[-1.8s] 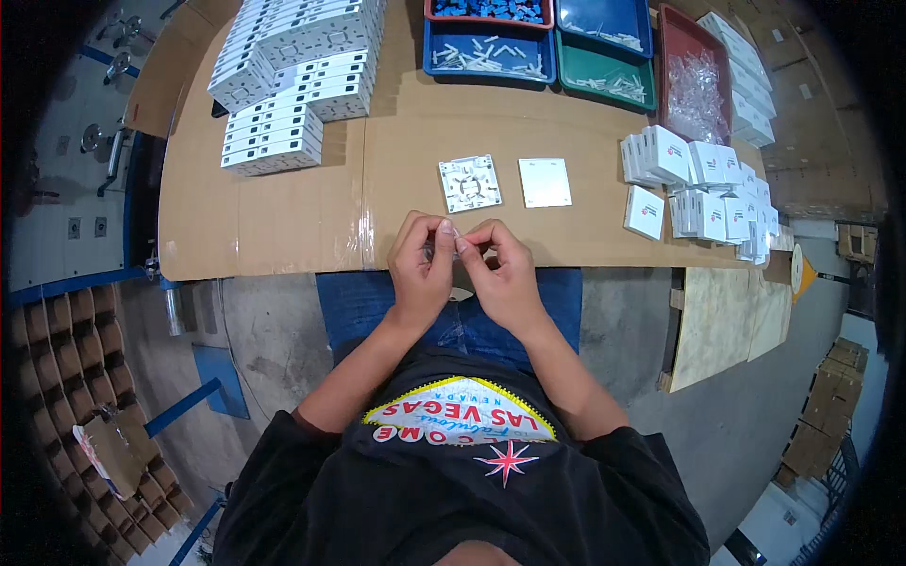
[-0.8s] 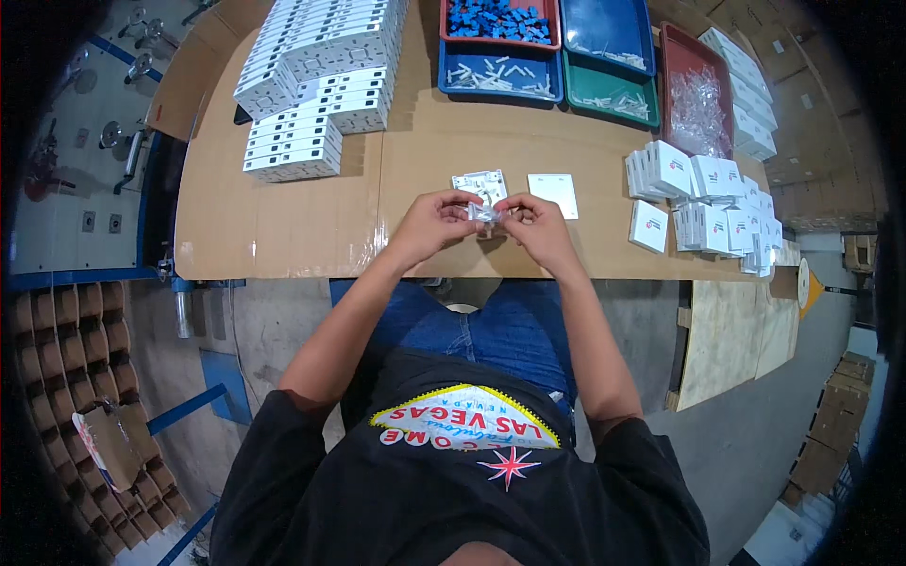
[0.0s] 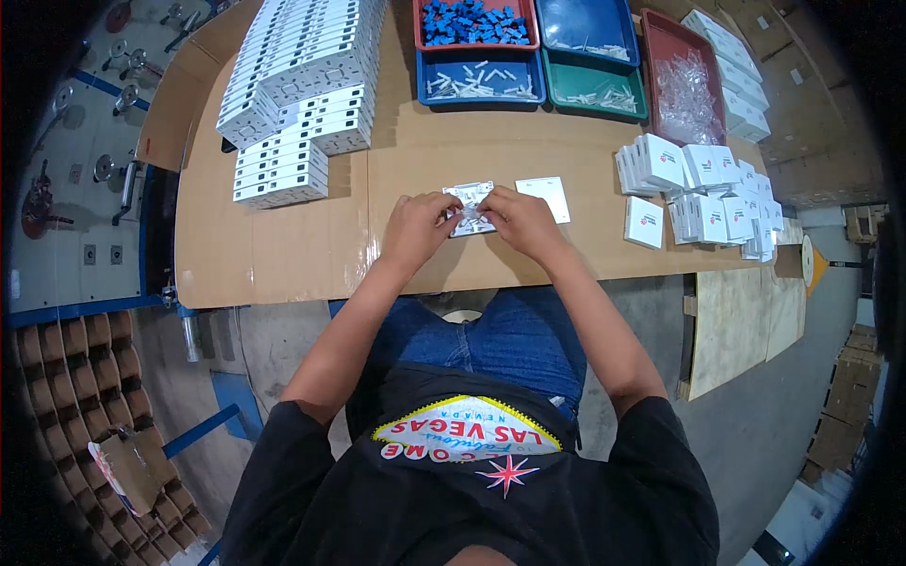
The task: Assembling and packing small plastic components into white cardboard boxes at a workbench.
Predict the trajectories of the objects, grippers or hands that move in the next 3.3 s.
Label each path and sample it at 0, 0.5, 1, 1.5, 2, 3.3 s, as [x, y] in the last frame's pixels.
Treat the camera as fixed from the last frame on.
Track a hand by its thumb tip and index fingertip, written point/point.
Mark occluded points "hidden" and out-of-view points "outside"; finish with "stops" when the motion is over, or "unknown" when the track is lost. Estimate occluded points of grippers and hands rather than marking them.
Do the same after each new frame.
left hand: [458, 220]/[456, 211] [456, 228]/[454, 217] [453, 249]/[458, 229] [456, 253]/[461, 231] [464, 245]/[447, 188] [472, 245]/[447, 196]
right hand: [488, 214]/[484, 210] [491, 236]/[486, 225] [494, 249]/[494, 232] [501, 249]/[501, 235] [510, 229]/[509, 216] [500, 24]/[504, 12]

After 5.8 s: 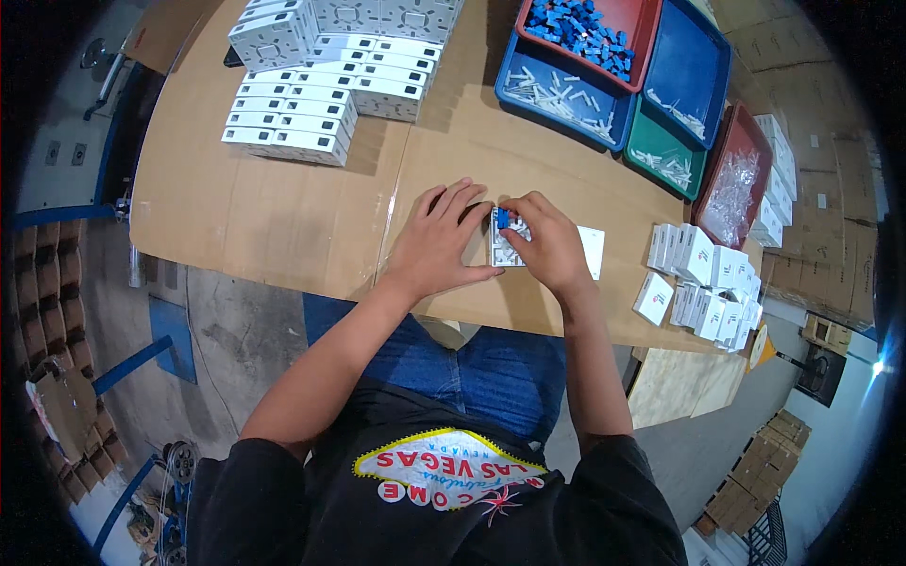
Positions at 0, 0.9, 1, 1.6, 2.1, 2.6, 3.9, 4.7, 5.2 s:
white cover with logo: [590, 250] [590, 250] [590, 250] [590, 250] [590, 250] [590, 250] [587, 271] [547, 277] [524, 275]
blue plastic connector: [503, 218] [500, 218] [501, 218] [499, 218] [497, 217] [494, 215] [488, 238] [479, 241] [485, 249]
left hand: [499, 267]/[488, 204] [499, 268]/[486, 204] [499, 267]/[485, 203] [498, 268]/[485, 204] [497, 268]/[486, 202] [493, 266]/[484, 202] [484, 239]/[507, 229] [462, 236]/[499, 232] [469, 245]/[507, 236]
right hand: [508, 233]/[506, 207] [506, 231]/[504, 208] [506, 231]/[504, 209] [506, 228]/[503, 209] [508, 224]/[502, 212] [517, 218]/[518, 198] [607, 280]/[597, 235] [519, 309]/[578, 244] [500, 294]/[556, 243]

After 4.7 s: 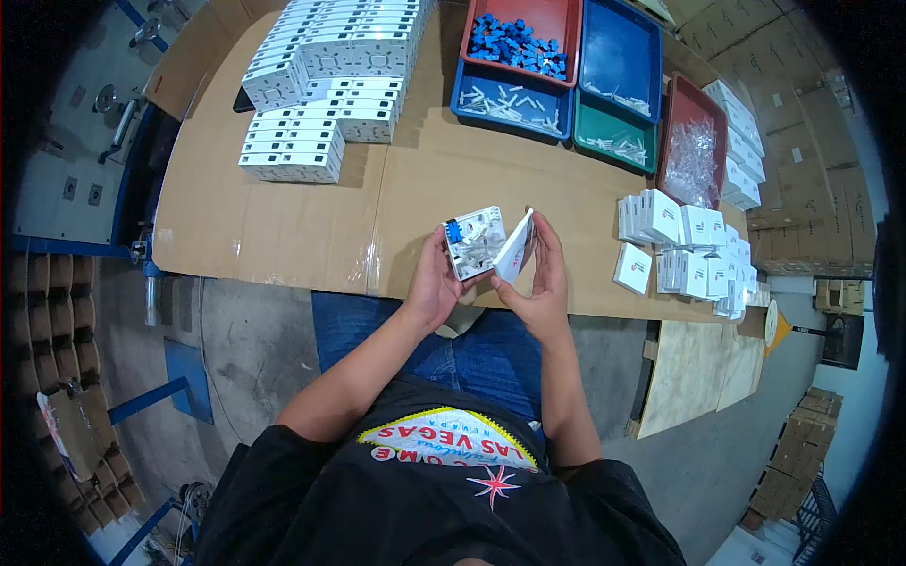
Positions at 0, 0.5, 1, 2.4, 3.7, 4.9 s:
white plastic box base: [476, 242] [476, 234] [479, 229] [458, 251] [444, 250] [494, 291]
white cover with logo: [514, 248] [493, 249] [489, 251] [428, 247] [415, 242] [488, 312]
left hand: [436, 225]/[470, 222] [443, 232]/[478, 225] [449, 236]/[482, 229] [415, 243]/[446, 244] [410, 252]/[432, 237] [485, 328]/[488, 268]
right hand: [494, 281]/[534, 213] [475, 270]/[513, 214] [468, 273]/[504, 217] [447, 288]/[474, 295] [434, 278]/[465, 289] [502, 310]/[510, 280]

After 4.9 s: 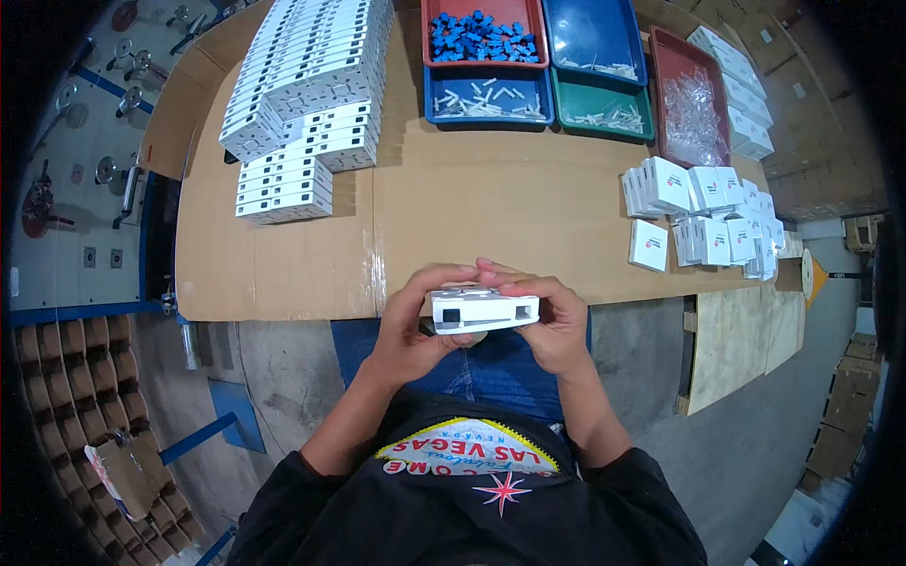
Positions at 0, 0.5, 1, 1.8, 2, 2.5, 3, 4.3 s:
white plastic box base: [484, 303] [484, 314] [472, 291] [464, 271] [488, 248] [479, 244] [437, 291] [459, 275]
white cover with logo: [484, 324] [486, 332] [472, 311] [438, 284] [467, 275] [455, 257] [429, 298] [447, 282]
left hand: [480, 341]/[474, 280] [469, 356]/[476, 301] [441, 318]/[462, 276] [383, 266]/[439, 259] [411, 266]/[451, 253] [444, 256]/[433, 224] [418, 269]/[421, 270] [401, 244]/[433, 258]
right hand: [498, 320]/[498, 289] [500, 324]/[499, 296] [485, 324]/[492, 279] [460, 302]/[471, 262] [492, 265]/[495, 242] [474, 290]/[493, 231] [443, 317]/[451, 276] [447, 291]/[459, 260]

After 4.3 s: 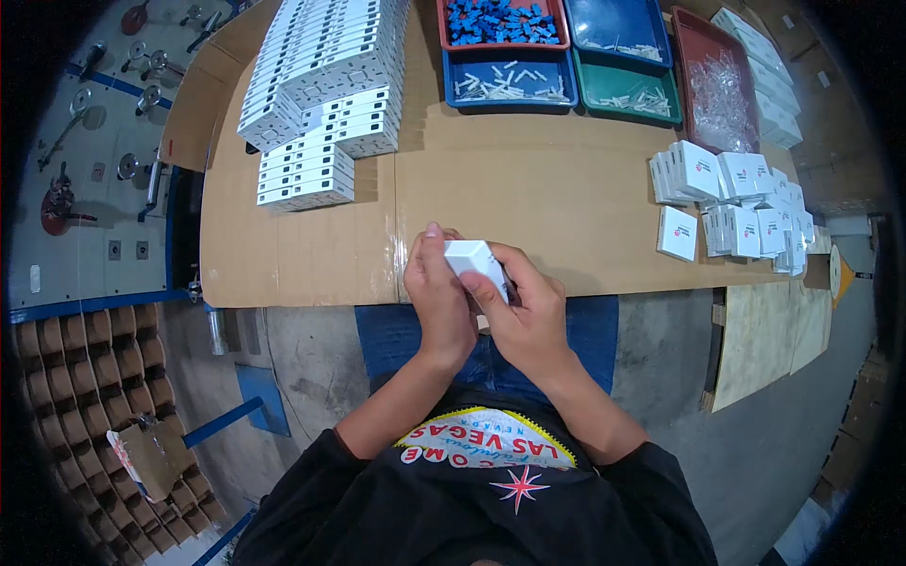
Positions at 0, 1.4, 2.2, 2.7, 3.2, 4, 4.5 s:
white plastic box base: [481, 260] [483, 262] [485, 300] [509, 257] [511, 236] [522, 231] [359, 137]
white cover with logo: [469, 267] [475, 284] [483, 314] [506, 284] [515, 268] hidden hidden
left hand: [423, 228]/[455, 242] [399, 247]/[448, 251] [425, 323]/[459, 279] [468, 263]/[489, 261] [477, 246]/[501, 244] [448, 285]/[453, 239] [378, 319]/[384, 318]
right hand: [468, 277]/[481, 244] [480, 302]/[495, 262] [496, 339]/[494, 279] [546, 279]/[510, 254] [566, 227]/[518, 230] [529, 239]/[533, 225] [372, 147]/[380, 124]

